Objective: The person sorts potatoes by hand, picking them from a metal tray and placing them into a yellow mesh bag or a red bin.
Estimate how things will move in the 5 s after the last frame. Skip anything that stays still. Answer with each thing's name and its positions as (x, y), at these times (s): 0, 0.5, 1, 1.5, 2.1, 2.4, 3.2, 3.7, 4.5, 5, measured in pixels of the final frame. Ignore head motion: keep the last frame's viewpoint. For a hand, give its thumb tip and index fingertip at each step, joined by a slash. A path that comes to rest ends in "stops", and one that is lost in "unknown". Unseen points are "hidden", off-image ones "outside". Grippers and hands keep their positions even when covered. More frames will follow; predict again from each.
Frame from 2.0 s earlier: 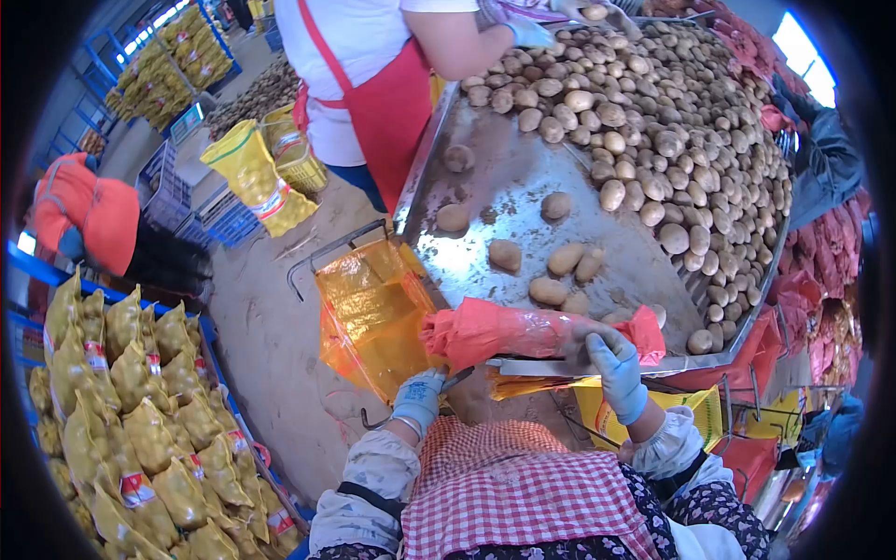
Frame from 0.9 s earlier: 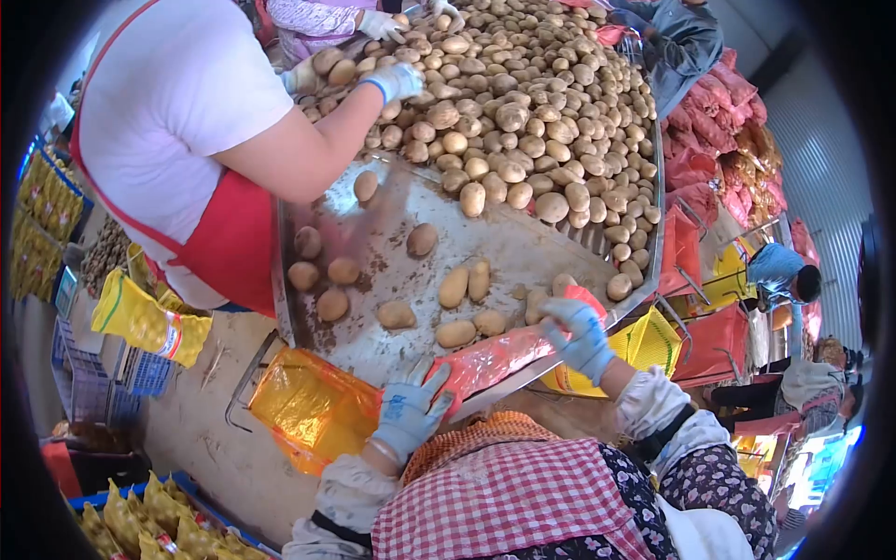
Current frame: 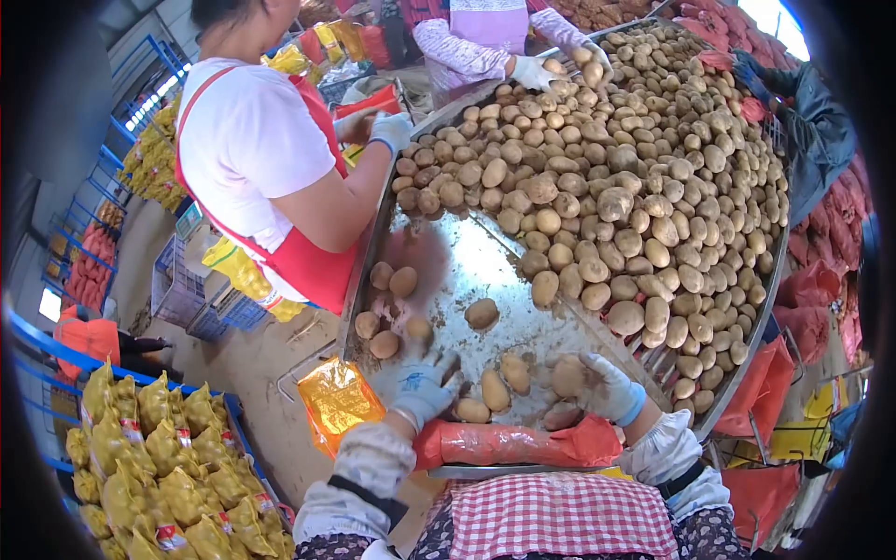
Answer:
round brown potato: (568, 377) (576, 325) (581, 283) hidden hidden hidden hidden hidden hidden hidden
handful of smooth pale potatoes: hidden hidden hidden hidden (606, 315) (613, 326) (602, 342) (595, 348) (638, 346) (632, 343)
left hand: (448, 371)/(444, 353) (513, 300)/(505, 263) (518, 291)/(519, 281) (544, 265)/(549, 244) (548, 240)/(547, 216) (544, 244)/(544, 214) (527, 255)/(530, 225) (576, 304)/(586, 278) (597, 285)/(593, 266) (566, 252)/(562, 231)
right hand: (574, 356)/(553, 366) (609, 289)/(571, 296) (594, 276)/(595, 260) (578, 325)/(579, 313) (616, 294)/(595, 295) (628, 300)/(608, 305) (608, 312)/(584, 308) (614, 314)/(577, 320) (679, 327)/(637, 325) (674, 322)/(627, 310)

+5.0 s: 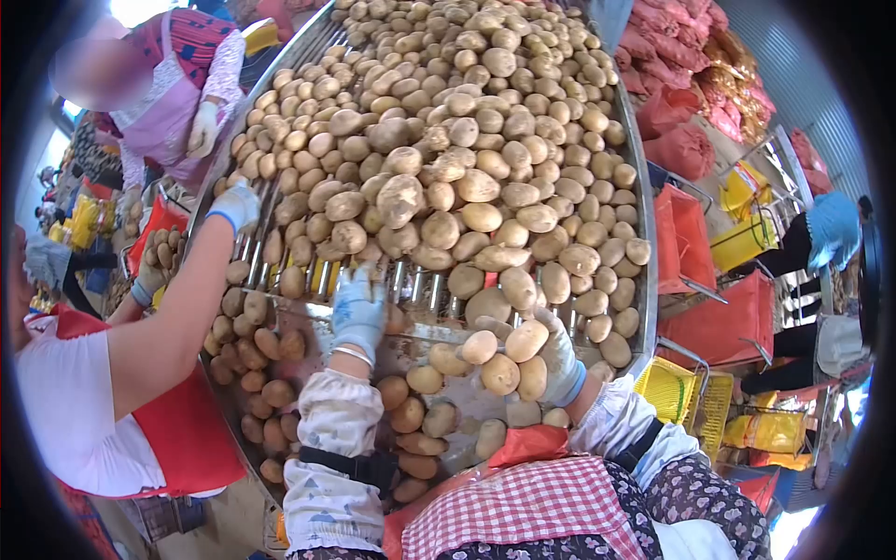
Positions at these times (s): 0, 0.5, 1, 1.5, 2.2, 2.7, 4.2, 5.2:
handful of smooth pale potatoes: (507, 358) (594, 350) (715, 246) hidden hidden hidden hidden hidden
round tan potato: hidden (458, 367) (451, 379) (377, 416) hidden hidden hidden hidden
handful of dirty brown potatoes: hidden hidden hidden (552, 389) (435, 387) (429, 390) (479, 371) (427, 404)
left hand: (380, 288)/(363, 266) (428, 367)/(422, 341) (410, 377)/(452, 353) (447, 447)/(408, 419) (335, 434)/(321, 417) (309, 416)/(289, 406) (276, 397)/(247, 391) (389, 381)/(366, 354)
right hand: (543, 303)/(479, 325) (636, 308)/(590, 298) (731, 238)/(715, 230) (542, 383)/(531, 373) (432, 383)/(428, 362) (405, 373)/(403, 357) (487, 352)/(465, 340) (410, 368)/(389, 387)

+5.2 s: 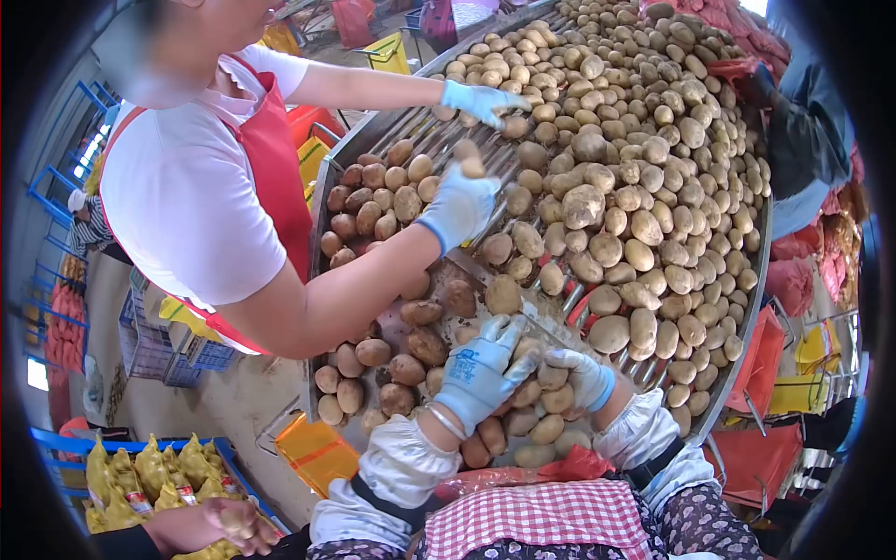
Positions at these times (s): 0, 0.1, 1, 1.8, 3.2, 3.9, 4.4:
handful of dirty brown potatoes: (546, 385) (542, 388) (593, 407) (678, 425) (710, 520) (740, 498) (723, 505)
handful of pale oblong potatoes: hidden hidden (428, 285) (535, 304) (771, 363) (770, 437) hidden
left hand: (525, 350)/(515, 317) (503, 349)/(500, 313) (431, 283)/(413, 264) (521, 254)/(545, 269) (785, 334)/(776, 360) (784, 408)/(781, 437) (779, 393)/(779, 370)
right hand: (552, 346)/(518, 355) (557, 355)/(523, 365) (637, 382)/(592, 373) (708, 405)/(677, 397) (720, 525)/(719, 503) (751, 500)/(752, 477) (733, 509)/(735, 489)

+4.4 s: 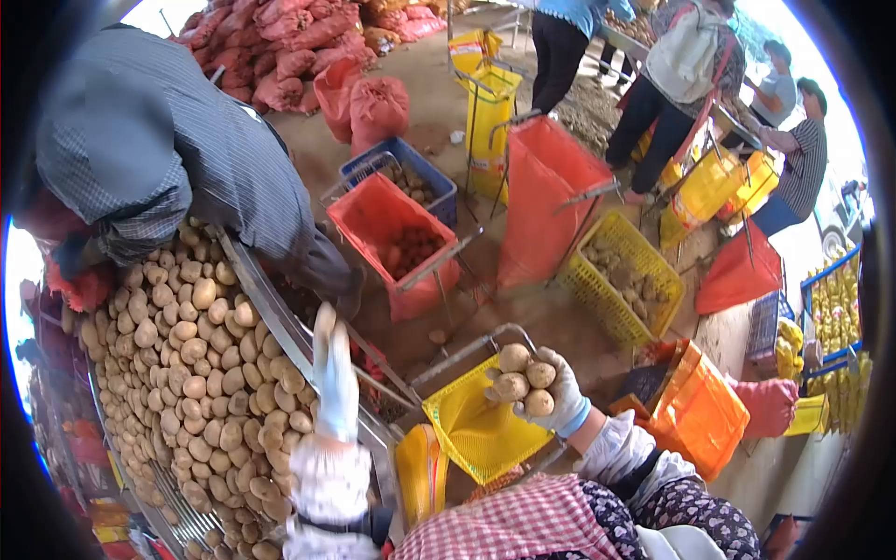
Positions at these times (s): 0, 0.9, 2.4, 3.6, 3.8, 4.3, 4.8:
handful of rough potatoes: hidden hidden (293, 553) (292, 550) (282, 547) (296, 547) (313, 544)
pair of brown potatoes: hidden hidden hidden hidden hidden (219, 555) (267, 557)
left hand: (330, 335)/(318, 308) outside outside (249, 524)/(237, 517) (247, 541)/(227, 533) (221, 555)/(211, 549) outside/(249, 541)
right hand: (543, 350)/(506, 352) (290, 408)/(269, 382) (287, 557)/(283, 546) outside/(283, 546) (290, 558)/(275, 540) (267, 520)/(274, 533) (296, 519)/(290, 528)

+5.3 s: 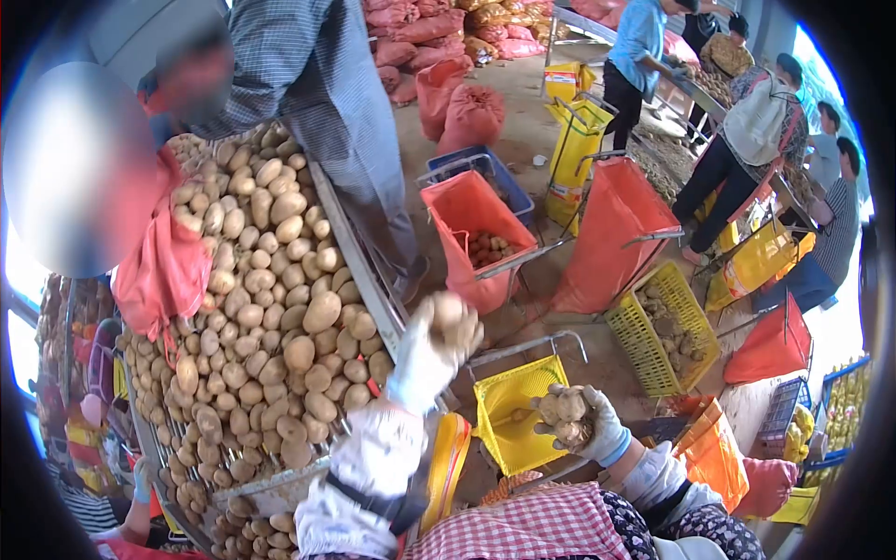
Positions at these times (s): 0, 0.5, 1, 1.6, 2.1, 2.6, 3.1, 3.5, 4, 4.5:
handful of rough potatoes: (566, 417) (541, 351) hidden hidden hidden hidden hidden hidden hidden hidden
large oval potato: hidden hidden hidden outside outside (274, 559) outside stops
left hand: (423, 300)/(454, 303) (452, 407)/(471, 399) outside/(331, 559) outside outside outside/(292, 549) outside outside outside outside
right hand: (591, 385)/(551, 389) (548, 309)/(536, 333) (342, 349)/(330, 341) outside/(321, 556) (263, 539)/(265, 557) (282, 523)/(274, 529) outside outside outside/(291, 557) outside

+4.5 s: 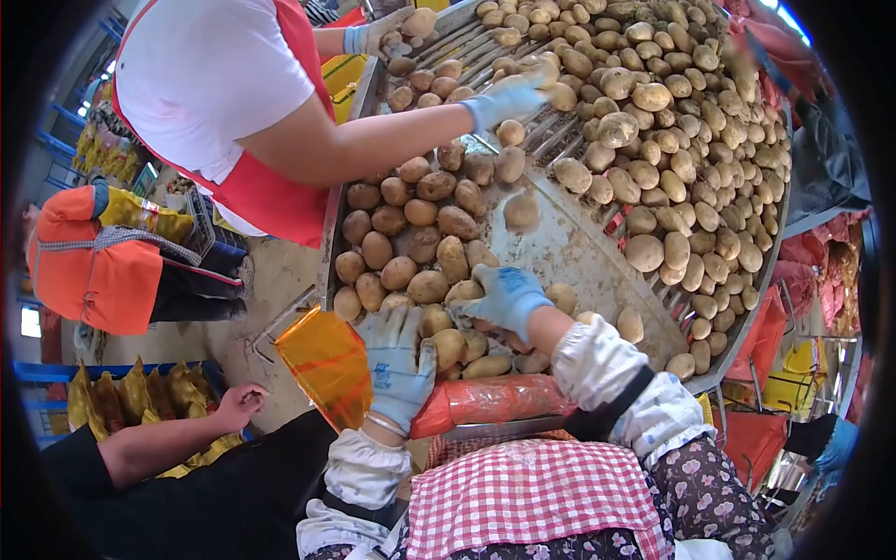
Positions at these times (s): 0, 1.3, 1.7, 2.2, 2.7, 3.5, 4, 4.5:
rough round potato: hidden hidden hidden hidden hidden (618, 329) (661, 346) (744, 378)
left hand: (426, 343)/(411, 312) (470, 245)/(426, 197) (462, 281)/(444, 271) (536, 258)/(528, 226) (449, 299)/(431, 282) (470, 352)/(451, 303) (647, 348)/(660, 310) (721, 329)/(722, 323)
right hand: (461, 310)/(478, 278) (535, 272)/(539, 266) (516, 263)/(518, 237) (558, 256)/(534, 237) (578, 262)/(560, 256) (615, 342)/(625, 315) (676, 320)/(659, 317) (760, 378)/(738, 372)

